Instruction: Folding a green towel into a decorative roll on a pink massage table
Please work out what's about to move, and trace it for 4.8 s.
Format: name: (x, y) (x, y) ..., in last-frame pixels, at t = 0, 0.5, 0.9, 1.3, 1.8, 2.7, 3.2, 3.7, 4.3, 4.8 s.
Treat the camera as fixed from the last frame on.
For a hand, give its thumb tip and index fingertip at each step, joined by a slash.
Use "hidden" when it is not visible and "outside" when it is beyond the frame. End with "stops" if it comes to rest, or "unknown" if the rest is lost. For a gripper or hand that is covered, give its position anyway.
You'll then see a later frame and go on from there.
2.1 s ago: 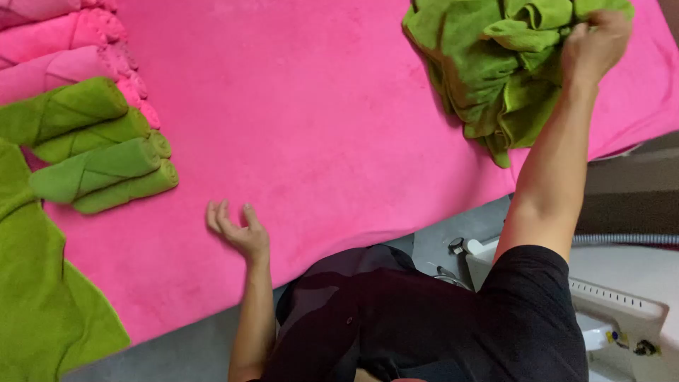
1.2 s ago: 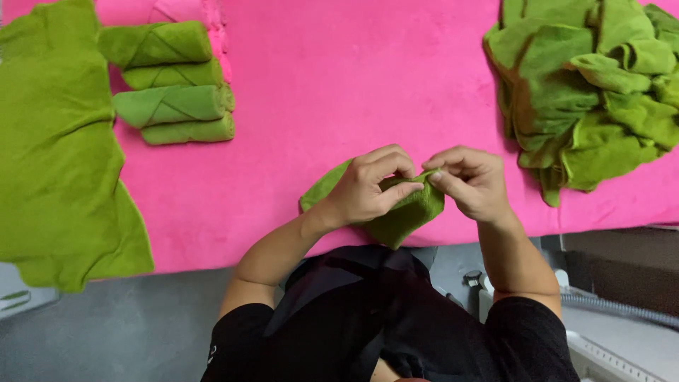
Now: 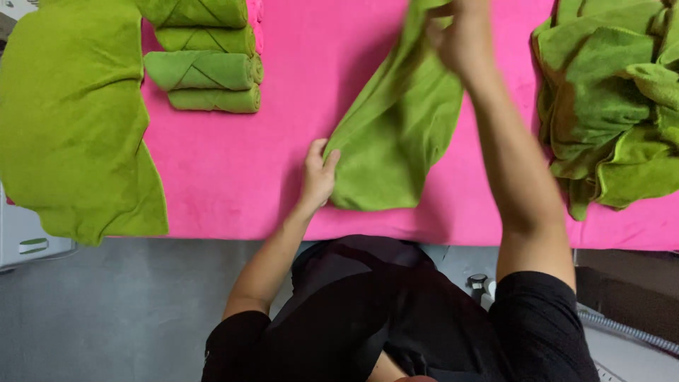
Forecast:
green towel: (401, 122) (406, 89) (402, 175) (427, 22) (406, 46) (382, 73) outside outside (388, 43) (390, 51)
left hand: (337, 151)/(332, 139) (312, 192)/(335, 175) (303, 264)/(323, 266) (309, 97)/(337, 86) (324, 34)/(338, 17) (301, 203)/(320, 200) (294, 64)/(315, 51) outside (305, 169)/(322, 163) (328, 202)/(326, 196)
right hand: (435, 69)/(437, 59) (407, 190)/(403, 183) (471, 315)/(458, 294) unknown

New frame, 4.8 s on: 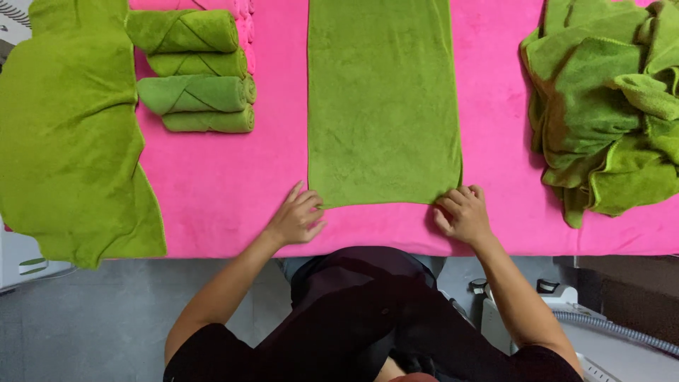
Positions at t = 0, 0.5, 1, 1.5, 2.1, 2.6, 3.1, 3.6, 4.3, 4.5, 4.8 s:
green towel: (382, 69) (380, 61) (379, 63) (373, 61) (378, 67) (378, 69) (377, 84) stops
left hand: (325, 219)/(324, 213) (369, 142)/(348, 110) (315, 39)/(307, 38) (302, 28)/(305, 22) (346, 51)/(320, 26) (348, 120)/(328, 93) (348, 197)/(341, 179) (333, 220)/(340, 213) (313, 213)/(323, 213) (309, 219)/(318, 219) (344, 188)/(349, 178)
right hand: (434, 206)/(435, 203) (410, 129)/(424, 103) (443, 20)/(449, 26) (449, 15)/(449, 14) (411, 19)/outside (411, 79)/(440, 53) (417, 154)/(432, 137) (389, 216)/(386, 211) (387, 215)/(387, 213) (385, 217)/(389, 215) (366, 185)/(365, 171)

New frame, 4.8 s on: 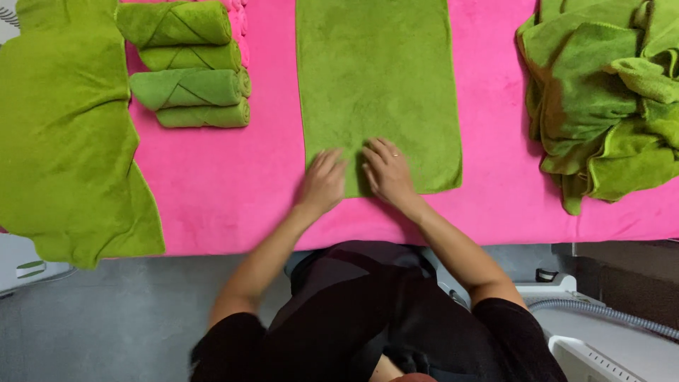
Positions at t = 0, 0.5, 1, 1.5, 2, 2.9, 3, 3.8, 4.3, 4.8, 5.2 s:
green towel: (377, 64) (374, 65) (372, 66) (364, 56) (363, 32) (356, 39) (362, 44) (368, 51) (370, 51) (365, 43) (360, 45)
left hand: (343, 172)/(347, 161) (348, 180)/(329, 147) (320, 195)/(319, 194) (320, 195)/(313, 192) (310, 192)/(311, 190) (343, 126)/(335, 108) (346, 106)/(334, 85) (359, 85)/(327, 45) (362, 86)/(328, 46) (344, 120)/(321, 92) (334, 206)/(308, 179)
right hand: (364, 167)/(363, 154) (426, 165)/(443, 137) (456, 186)/(452, 179) (423, 76)/(421, 75) (304, 43)/(305, 45) (372, 24)/(369, 23) (397, 25)/(395, 24) (384, 66)/(379, 62) (404, 52)/(430, 29) (308, 78)/(299, 51) (297, 88)/(292, 56)

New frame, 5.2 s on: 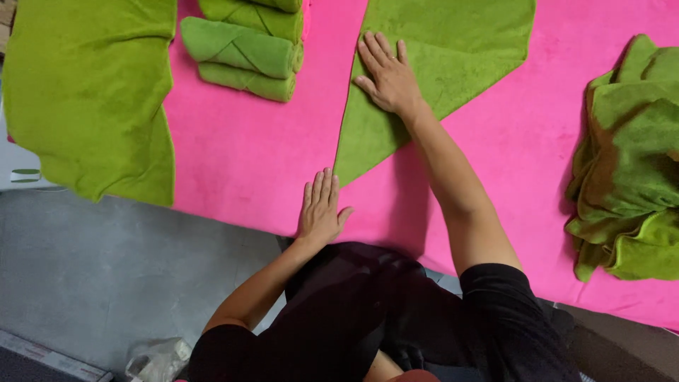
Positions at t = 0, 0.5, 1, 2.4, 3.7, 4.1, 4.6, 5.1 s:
green towel: (435, 53) (438, 58) (444, 55) (441, 52) (433, 43) (432, 76) (415, 120) (411, 120)
left hand: (355, 208)/(337, 174) (334, 208)/(332, 192) (375, 146)/(365, 113) (380, 169)/(345, 127) (338, 138)/(333, 151) (315, 155)/(309, 164) (281, 173)/(266, 177) (345, 98)/(340, 90)
right hand: (355, 78)/(360, 42) (333, 208)/(336, 169) (368, 190)/(368, 170) (505, 71)/(531, 54) (516, 51)/(518, 57) (510, 105)/(512, 114) (459, 187)/(460, 194) (460, 186)/(460, 191)

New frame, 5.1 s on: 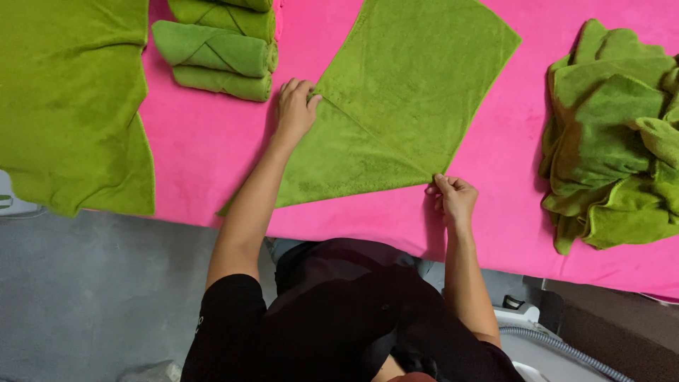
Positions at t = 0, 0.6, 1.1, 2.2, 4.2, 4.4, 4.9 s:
green towel: (384, 115) (390, 108) (382, 101) (385, 107) (359, 79) stops
left hand: (318, 98)/(313, 91) (382, 159)/(374, 166) (424, 183)/(423, 184) (428, 180)/(428, 183) (314, 101)/(303, 87) (344, 107)/(334, 87) (367, 123)/(339, 85)
right hand: (437, 176)/(437, 181) (472, 148)/(470, 158) (505, 35)/(513, 45) (532, 36)/(539, 37) unknown

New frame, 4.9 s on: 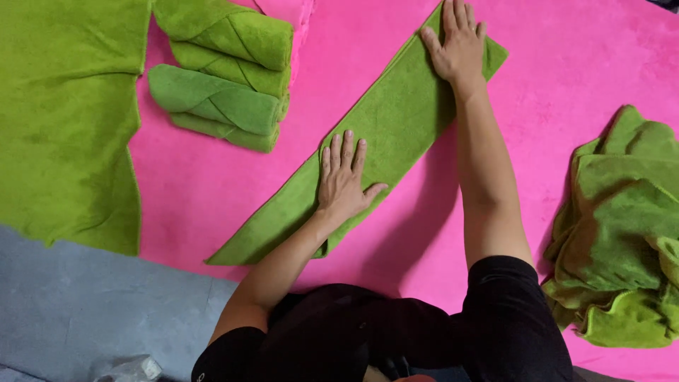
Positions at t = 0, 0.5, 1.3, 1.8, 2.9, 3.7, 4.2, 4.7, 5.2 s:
green towel: (380, 138) (377, 142) (380, 147) (376, 145) (375, 151) (369, 155) (365, 155) (366, 158) (364, 168)
left hand: (386, 185)/(361, 139) (384, 186)/(361, 140) (347, 211)/(333, 204) (351, 193)/(342, 189) (363, 212)/(355, 205) (327, 257)/(328, 254) (324, 258)/(324, 253) (317, 236)/(314, 234) (329, 193)/(338, 168)
right hand: (421, 28)/outside (461, 47)/(489, 23) (333, 177)/(320, 155) (331, 176)/(313, 157) (330, 181)/(314, 159) (325, 190)/(312, 157) (318, 216)/(313, 160) (318, 221)/(315, 166) (326, 305)/(310, 270)

